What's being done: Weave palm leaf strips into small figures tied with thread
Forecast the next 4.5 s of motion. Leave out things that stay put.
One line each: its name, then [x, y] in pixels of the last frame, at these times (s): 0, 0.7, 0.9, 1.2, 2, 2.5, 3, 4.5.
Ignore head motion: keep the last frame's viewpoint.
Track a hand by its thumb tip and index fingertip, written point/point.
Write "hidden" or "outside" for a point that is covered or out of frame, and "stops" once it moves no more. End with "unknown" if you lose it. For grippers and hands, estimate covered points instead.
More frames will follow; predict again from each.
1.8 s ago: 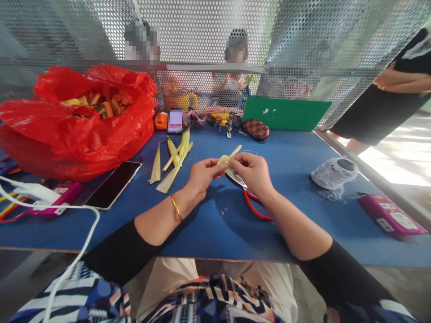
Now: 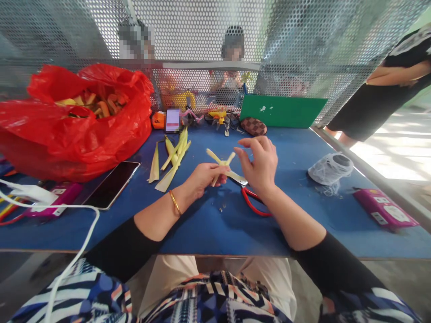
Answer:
woven palm leaf cross: [224, 165] [217, 155] [216, 153] [217, 156] [225, 169] [228, 173] [216, 152] [219, 158]
left hand: [234, 167]/[229, 173] [223, 152]/[221, 158] [223, 154]/[222, 155] [228, 158]/[220, 162] [231, 169]/[229, 176] [237, 177]/[233, 187] [224, 156]/[222, 155] [226, 159]/[224, 159]
right hand: [235, 150]/[234, 156] [209, 178]/[214, 190] [227, 157]/[230, 160] [223, 165]/[228, 176] [231, 152]/[233, 159] [223, 163]/[227, 170] [225, 159]/[230, 170] [222, 165]/[230, 173]

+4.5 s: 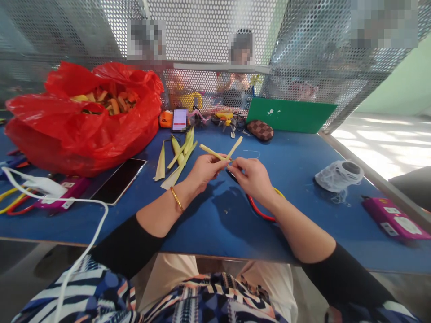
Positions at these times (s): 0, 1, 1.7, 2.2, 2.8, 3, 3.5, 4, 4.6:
woven palm leaf cross: [226, 160] [234, 175] [227, 163] [228, 154] [227, 161] [224, 160] [229, 167] [228, 165] [225, 161]
left hand: [233, 161]/[230, 161] [241, 182]/[236, 190] [235, 164]/[229, 167] [232, 159]/[229, 152] [231, 161]/[232, 157] [231, 162]/[229, 161] [235, 170]/[235, 175] [233, 167]/[228, 176] [232, 163]/[230, 165]
right hand: [228, 166]/[235, 176] [228, 166]/[232, 172] [229, 170]/[239, 179] [225, 167]/[228, 176] [229, 168]/[235, 181] [229, 171]/[232, 181] [231, 164]/[234, 164] [236, 163]/[233, 167] [225, 170]/[221, 172]

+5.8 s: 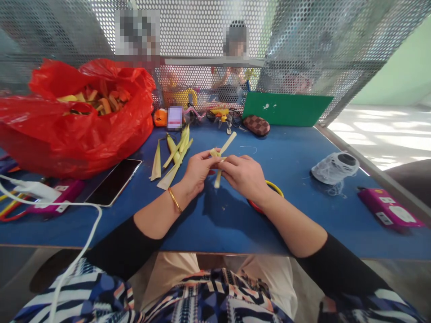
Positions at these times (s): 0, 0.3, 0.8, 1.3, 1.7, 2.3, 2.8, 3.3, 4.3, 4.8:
woven palm leaf cross: [217, 155] [226, 160] [221, 158] [225, 158] [226, 160] [231, 175] [234, 177] [226, 163] [221, 149] [220, 153]
left hand: [224, 159]/[222, 151] [231, 167]/[234, 165] [228, 163]/[228, 158] [234, 164]/[232, 163] [237, 166]/[234, 163] [234, 180]/[232, 183] [247, 182]/[232, 191] [236, 164]/[233, 167] [228, 151]/[227, 149] [232, 158]/[230, 156]
right hand: [223, 169]/[217, 170] [232, 157]/[233, 163] [231, 159]/[233, 158] [231, 153]/[233, 156] [232, 161]/[230, 164] [229, 163]/[232, 166] [226, 161]/[229, 165] [237, 150]/[237, 156] [221, 169]/[228, 176] [227, 158]/[230, 164]

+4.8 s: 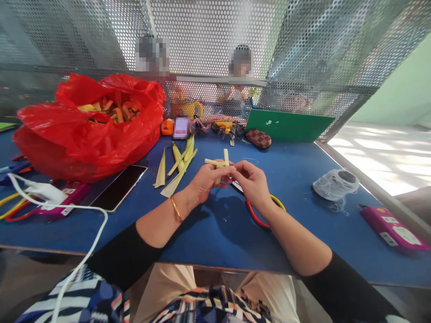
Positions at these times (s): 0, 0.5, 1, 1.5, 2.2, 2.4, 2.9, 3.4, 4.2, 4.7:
woven palm leaf cross: [224, 164] [226, 166] [232, 182] [236, 189] [223, 161] [219, 159] [222, 165] [225, 161] [225, 164] [226, 169]
left hand: [235, 170]/[234, 168] [234, 165]/[233, 171] [243, 179]/[237, 189] [250, 191]/[245, 200] [229, 166]/[230, 158] [227, 165]/[225, 155] [231, 170]/[231, 163] [233, 166]/[228, 156] [230, 166]/[230, 164] [231, 164]/[230, 168]
right hand: [231, 169]/[234, 175] [236, 162]/[237, 170] [237, 164]/[241, 169] [230, 171]/[236, 177] [241, 159]/[240, 172] [240, 157]/[234, 170] [221, 177]/[221, 180] [228, 173]/[229, 184] [230, 170]/[233, 178] [233, 160]/[235, 176]

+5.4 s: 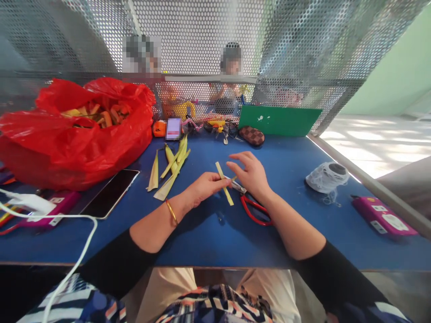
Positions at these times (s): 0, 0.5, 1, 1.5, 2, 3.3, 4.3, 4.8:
woven palm leaf cross: [224, 183] [225, 181] [217, 163] [213, 162] [221, 172] [214, 164] [236, 154] [235, 165]
tapered green palm leaf piece: [174, 159] [174, 159] [174, 159] [174, 159] [174, 159] [174, 159] [174, 159] [167, 145]
left hand: [237, 181]/[231, 189] [234, 177]/[230, 185] [222, 166]/[221, 158] [218, 165]/[219, 160] [228, 169]/[225, 175] [220, 166]/[221, 164] [189, 161]/[192, 161] [167, 164]/[164, 166]
right hand: [225, 165]/[226, 165] [230, 161]/[229, 165] [217, 173]/[220, 184] [220, 168]/[225, 177] [227, 163]/[228, 170] [222, 164]/[227, 174] [243, 152]/[242, 156] [244, 166]/[237, 167]

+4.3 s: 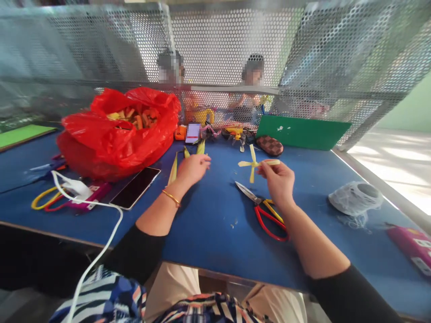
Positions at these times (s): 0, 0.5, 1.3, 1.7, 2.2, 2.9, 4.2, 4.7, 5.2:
woven palm leaf cross: [254, 164] [251, 175] [249, 169] stops
tapered green palm leaf piece: [200, 149] [188, 150] [248, 164] [245, 170] [241, 170] [235, 172] [244, 177] [237, 177] [240, 170]
left hand: [207, 166]/[210, 166] [186, 167]/[183, 169] [244, 188]/[230, 186] [238, 179]/[232, 189] [237, 180]/[233, 189] [239, 185]/[233, 189] [238, 190]/[232, 181] [232, 187]/[230, 184] [236, 185]/[228, 188]
right hand: [261, 162]/[259, 166] [260, 176]/[252, 176] [232, 175]/[238, 179] [231, 174]/[233, 175] [231, 174]/[240, 180] [229, 178]/[235, 181] [231, 179]/[236, 182] [263, 151]/[262, 160] [233, 178]/[235, 180]

